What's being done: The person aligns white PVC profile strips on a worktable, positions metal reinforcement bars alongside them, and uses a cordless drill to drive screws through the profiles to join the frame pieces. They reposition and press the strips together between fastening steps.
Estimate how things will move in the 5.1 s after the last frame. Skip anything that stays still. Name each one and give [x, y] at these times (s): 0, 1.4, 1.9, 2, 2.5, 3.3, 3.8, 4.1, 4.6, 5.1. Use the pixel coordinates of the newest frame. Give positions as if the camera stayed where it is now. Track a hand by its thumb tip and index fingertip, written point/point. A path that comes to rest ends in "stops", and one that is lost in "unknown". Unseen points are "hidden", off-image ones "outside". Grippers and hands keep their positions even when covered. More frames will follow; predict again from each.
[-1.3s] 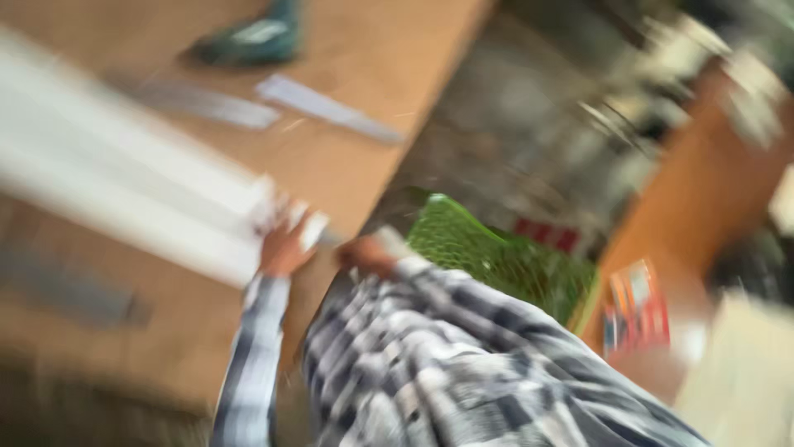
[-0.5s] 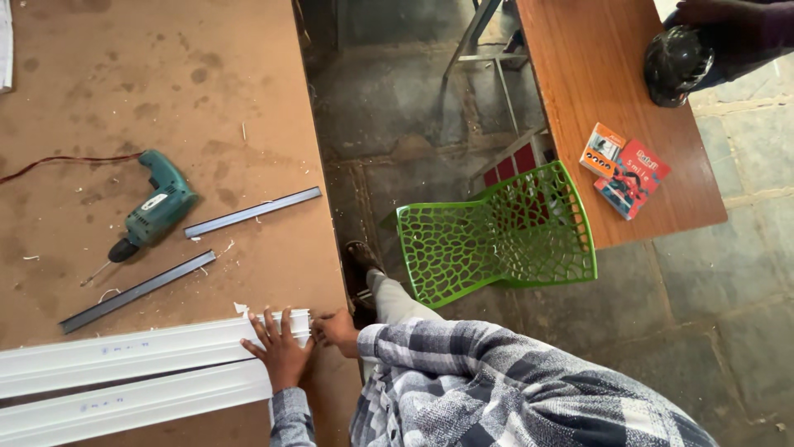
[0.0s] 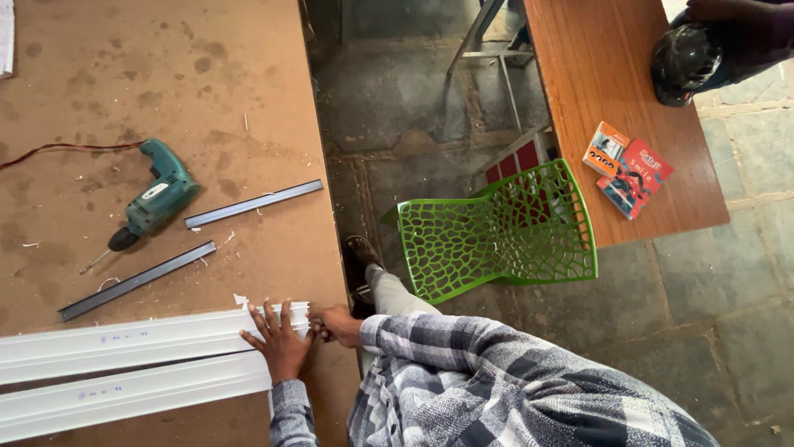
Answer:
white PVC profile strip: [139, 343] [137, 317] [131, 312] [126, 317] [113, 323] [105, 330] [51, 390] stops
white PVC profile strip: [124, 395] [124, 395] [116, 379] [114, 381] [120, 379] [97, 389] [43, 442] stops
grey metal reinforcement bar: [253, 204] [253, 204] [253, 204] [253, 204] [253, 204] [253, 204] [253, 204] [253, 204] [238, 196] [325, 247]
left hand: [317, 325]/[286, 297] [302, 326]/[262, 298] [248, 325]/[205, 324] [246, 329]/[204, 324] [255, 336]/[218, 327] [255, 337]/[215, 333] [246, 342]/[204, 332] [243, 346]/[203, 333] [231, 352]/[187, 340] [254, 349]/[207, 337]
right hand: [300, 309]/[309, 320] [277, 305]/[294, 314] [273, 302]/[285, 311] [273, 302]/[282, 312] [285, 302]/[294, 312] [284, 303]/[283, 313] [284, 309]/[290, 320] [284, 312]/[286, 322] [238, 214]/[223, 185] [335, 271]/[333, 264]

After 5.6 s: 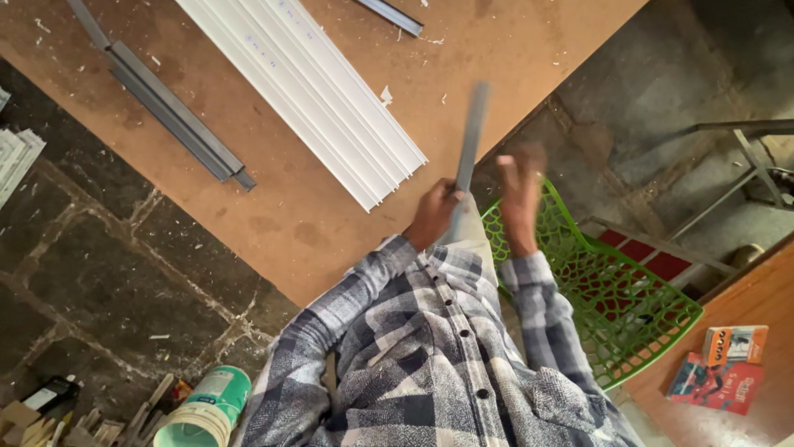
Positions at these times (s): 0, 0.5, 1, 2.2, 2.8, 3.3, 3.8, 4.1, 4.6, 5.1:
white PVC profile strip: [323, 60] [323, 60] [323, 60] [323, 60] [343, 83] [350, 87] stops
grey metal reinforcement bar: [469, 155] [430, 176] [426, 177] [429, 177] [437, 186] [436, 185] [432, 183] stops
left hand: [464, 195]/[464, 193] [388, 161]/[383, 152] [397, 144]/[393, 142] [407, 149]/[400, 142] [401, 159]/[392, 143] stops
right hand: [501, 159]/[514, 146] [436, 179]/[441, 179] [434, 181]/[437, 185] [434, 166]/[437, 189] [442, 180]/[446, 201] [436, 171]/[439, 192] [432, 164]/[433, 189] [430, 161]/[433, 186] stops

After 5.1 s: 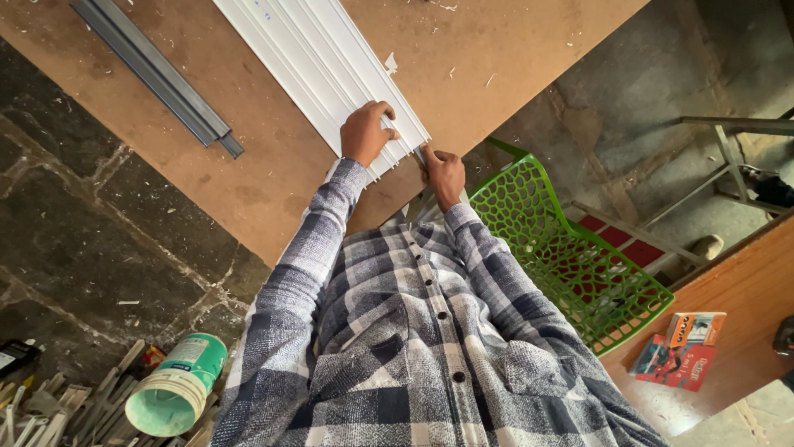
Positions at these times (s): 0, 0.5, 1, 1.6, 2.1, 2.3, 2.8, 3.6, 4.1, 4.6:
white PVC profile strip: [351, 60] [351, 60] [352, 60] [349, 66] [378, 95] [364, 84] outside outside outside outside
grey metal reinforcement bar: [423, 164] [423, 164] [424, 164] [430, 169] [477, 204] [516, 212] outside outside outside outside
left hand: [399, 135]/[389, 120] [399, 135]/[388, 119] [400, 136]/[390, 120] [400, 139]/[391, 124] [401, 145]/[393, 131] [401, 147]/[393, 133] [360, 52]/[332, 45] [379, 16]/[327, 13] [396, 31]/[350, 38] [396, 38]/[352, 43]
right hand: [423, 138]/[423, 164] [422, 139]/[422, 164] [423, 140]/[421, 164] [430, 150]/[431, 174] [472, 190]/[474, 210] [503, 189]/[505, 207] outside outside outside outside

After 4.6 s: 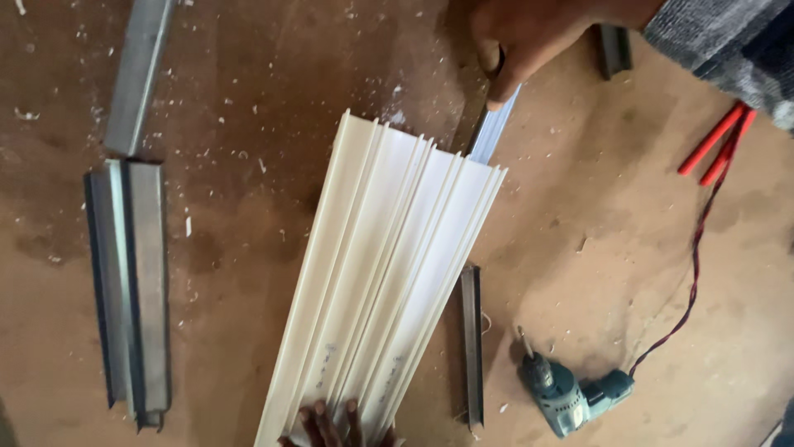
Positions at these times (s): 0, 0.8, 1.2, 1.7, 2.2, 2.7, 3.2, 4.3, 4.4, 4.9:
grey metal reinforcement bar: [506, 99] [498, 97] [500, 88] [505, 78] [503, 81] [503, 80] [502, 81] [497, 80] [497, 81] [506, 64]
right hand: [496, 103]/[522, 81] [490, 104]/[501, 84] [486, 123]/[492, 97] [478, 143]/[483, 115] [478, 146]/[485, 119] [478, 144]/[484, 121] [477, 146]/[485, 121] [473, 146]/[499, 125] stops

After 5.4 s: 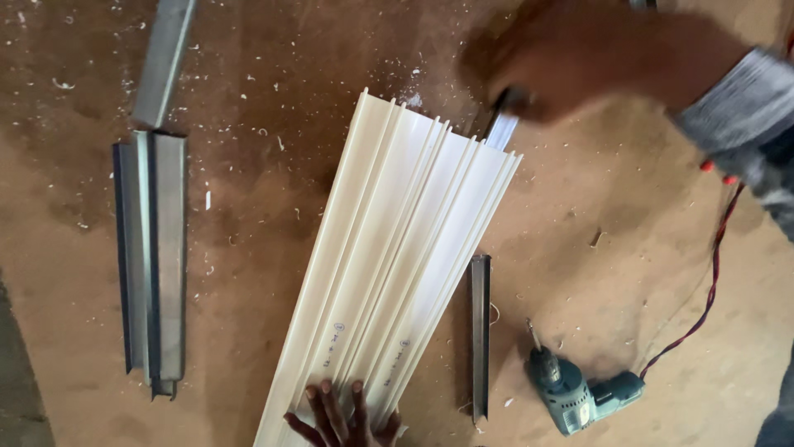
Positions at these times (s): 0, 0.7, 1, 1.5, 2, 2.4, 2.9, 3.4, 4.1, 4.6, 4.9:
white PVC profile strip: [407, 338] [391, 350] [382, 387] [389, 385] [373, 403] [385, 397] [380, 424] [390, 406] [392, 385] [383, 422] [383, 422]
grey metal reinforcement bar: [510, 109] [542, 37] outside [768, 39] [514, 437] outside outside outside outside outside outside
left hand: [399, 411]/[357, 382] [403, 377]/[358, 357] [406, 377]/[362, 354] [400, 381]/[356, 367] [372, 388]/[357, 363] [357, 404]/[356, 388] outside/[377, 429] [381, 441]/[386, 420] [383, 433]/[398, 418] outside/[385, 441] outside
right hand: [518, 114]/[505, 100] [517, 47]/[496, 31] outside outside outside outside outside outside outside outside outside

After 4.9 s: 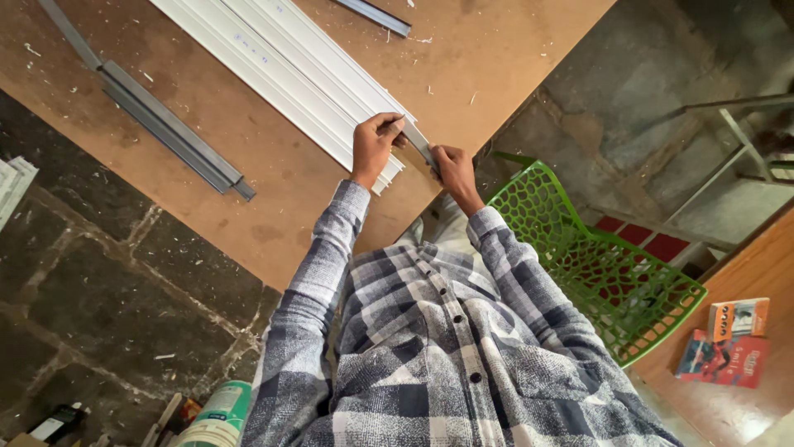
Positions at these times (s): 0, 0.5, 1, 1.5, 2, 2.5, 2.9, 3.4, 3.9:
white PVC profile strip: [304, 47] [289, 25] outside [270, 8] [271, 10] [274, 10] [270, 21] [273, 13] [272, 14]
grey metal reinforcement bar: [431, 159] [437, 157] [431, 156] [426, 161] [426, 157] [421, 151] [413, 148] stops
left hand: [401, 122]/[404, 119] [388, 100]/[382, 82] [396, 112]/[399, 90] stops
right hand: [432, 144]/[430, 166] [436, 142]/[436, 166] [429, 151]/[433, 150] [426, 149]/[428, 164] [425, 143]/[427, 161] [419, 146]/[417, 134] [410, 127]/[414, 158] stops

